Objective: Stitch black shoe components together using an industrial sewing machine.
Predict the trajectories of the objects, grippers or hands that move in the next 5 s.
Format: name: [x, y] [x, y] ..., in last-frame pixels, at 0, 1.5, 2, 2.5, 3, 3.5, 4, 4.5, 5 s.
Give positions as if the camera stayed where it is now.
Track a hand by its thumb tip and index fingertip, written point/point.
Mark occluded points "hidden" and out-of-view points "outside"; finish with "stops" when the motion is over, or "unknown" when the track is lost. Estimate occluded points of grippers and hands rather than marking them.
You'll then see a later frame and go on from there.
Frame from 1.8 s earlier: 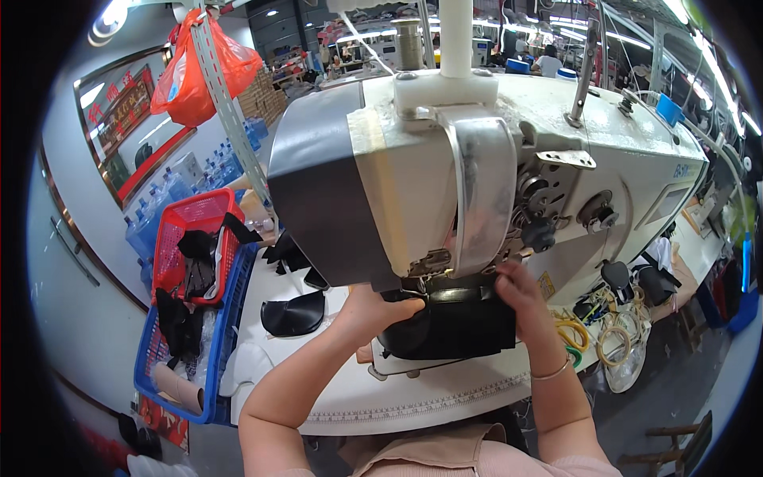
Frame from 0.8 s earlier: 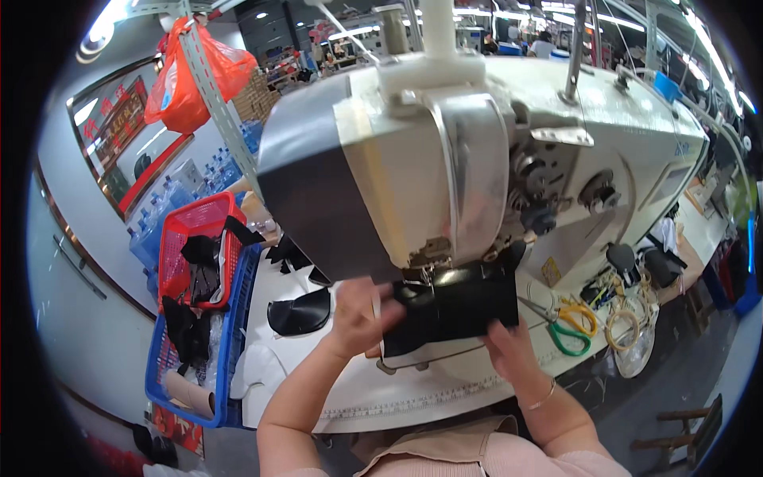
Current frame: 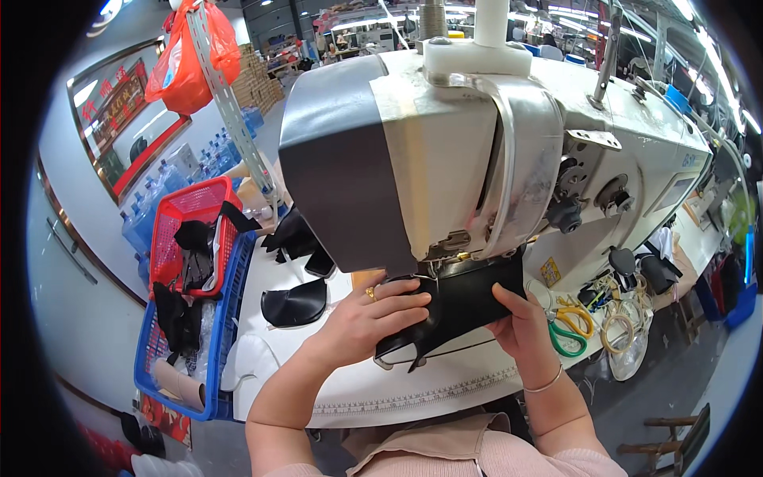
black shoe upper with leather toe cap: [453, 304] [453, 294] [455, 296] [449, 294] [437, 298] [435, 297] [445, 301] [437, 305] [446, 297]
left hand: [399, 327]/[421, 314] [388, 289]/[401, 275] [399, 304]/[416, 288] [391, 319]/[416, 302] [400, 313]/[415, 295] [403, 311]/[418, 296] [389, 307]/[421, 286] [402, 310]/[419, 302] [412, 305]/[427, 291]
right hand: [501, 286]/[486, 277] [507, 265]/[516, 244] [506, 249]/[504, 248] [502, 235]/[501, 236] [493, 217]/[495, 215] [498, 238]/[495, 242] [484, 211]/[474, 211] [457, 336]/[449, 332] [468, 310]/[460, 310]

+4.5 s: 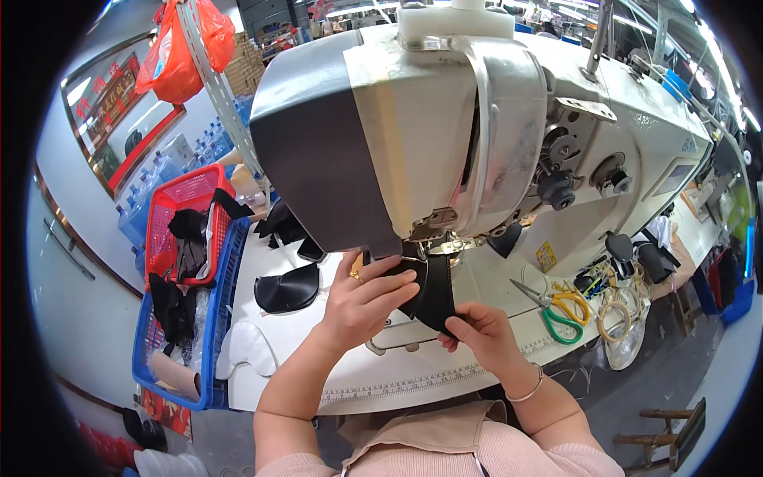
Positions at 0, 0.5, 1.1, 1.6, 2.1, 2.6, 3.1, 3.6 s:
black shoe upper with leather toe cap: [429, 290] [439, 281] [440, 277] [443, 264] [441, 254] [441, 247] [382, 274] [316, 318]
left hand: [394, 295]/[411, 287] [404, 289]/[419, 275] [415, 296]/[425, 287] [413, 281]/[419, 272] [411, 271]/[414, 268] [402, 290]/[400, 280] [319, 180]/[334, 161] [324, 360]/[317, 327]
right hand: [450, 322]/[442, 318] [461, 294]/[453, 295] [466, 295]/[461, 296] [471, 270]/[466, 269] [472, 254]/[472, 249] [478, 253]/[480, 237] [492, 252]/[492, 237] [395, 317]/[402, 274]

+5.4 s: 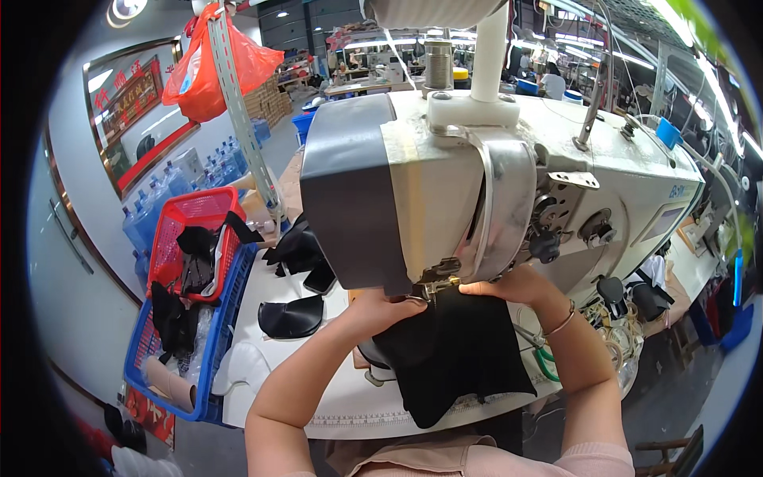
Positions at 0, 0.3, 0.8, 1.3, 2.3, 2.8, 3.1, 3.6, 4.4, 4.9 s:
black shoe upper with leather toe cap: [453, 348] [453, 348] [451, 346] [455, 344] [449, 351] [451, 343] [454, 334] [453, 326] [440, 336] [440, 332]
left hand: [425, 308]/[421, 299] [420, 305]/[421, 289] [420, 306]/[420, 284] [420, 308]/[418, 285] [417, 322]/[418, 295] [415, 310]/[413, 281] [414, 306]/[411, 280] [412, 299]/[407, 279] [410, 316]/[411, 291] [409, 316]/[407, 276]
right hand: [463, 291]/[467, 276] [463, 295]/[456, 267] [464, 298]/[463, 263] [488, 290]/[494, 268] [514, 333]/[514, 322] [517, 312]/[516, 301] [520, 287]/[515, 279] [514, 261]/[512, 250] [476, 369]/[481, 349] [464, 372]/[463, 346]

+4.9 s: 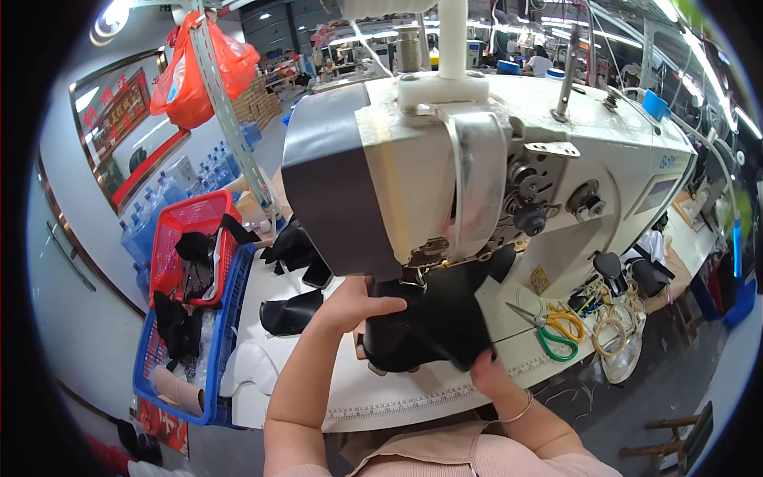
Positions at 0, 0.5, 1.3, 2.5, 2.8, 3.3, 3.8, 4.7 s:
black shoe upper with leather toe cap: [435, 320] [447, 313] [441, 314] [437, 312] [434, 312] [424, 317] [420, 313] [413, 312]
left hand: [403, 306]/[399, 266] [407, 308]/[401, 279] [410, 311]/[406, 288] [408, 297]/[399, 269] [406, 292]/[398, 265] [405, 310]/[403, 289] [403, 302]/[399, 284] [400, 285]/[393, 269]
right hand: [462, 359]/[460, 333] [493, 309]/[490, 287] [493, 306]/[488, 287] [474, 276]/[478, 251] [472, 271]/[478, 246] [457, 318]/[452, 306] [462, 304]/[456, 298] [464, 281]/[448, 273]

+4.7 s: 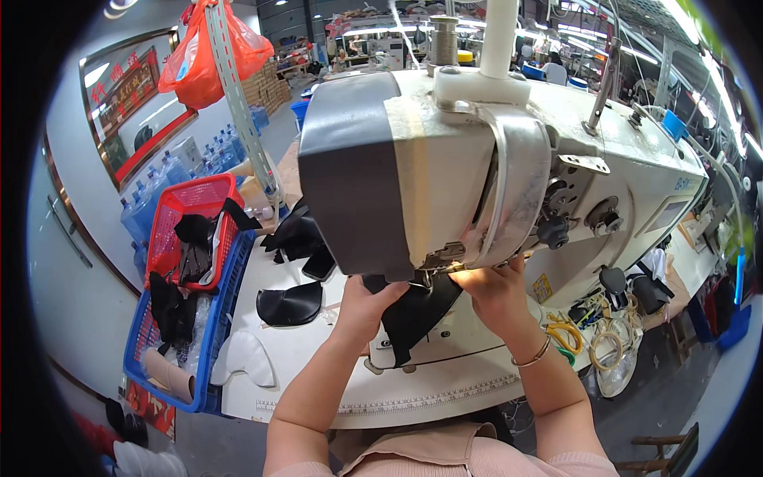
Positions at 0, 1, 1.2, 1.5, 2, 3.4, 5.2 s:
black shoe upper with leather toe cap: [417, 310] [417, 308] [417, 309] [415, 307] [408, 301] [405, 283] [370, 149]
left hand: [406, 282]/[400, 265] [402, 286]/[396, 273] [400, 290]/[395, 277] [399, 297]/[397, 288] [394, 290]/[400, 283] [389, 275]/[386, 261] [362, 146]/[344, 150]
right hand: [471, 283]/[455, 273] [429, 339]/[435, 344] [436, 335]/[434, 342] [444, 331]/[439, 338] [451, 322]/[445, 326] [459, 286]/[468, 299] [430, 202]/[430, 211]

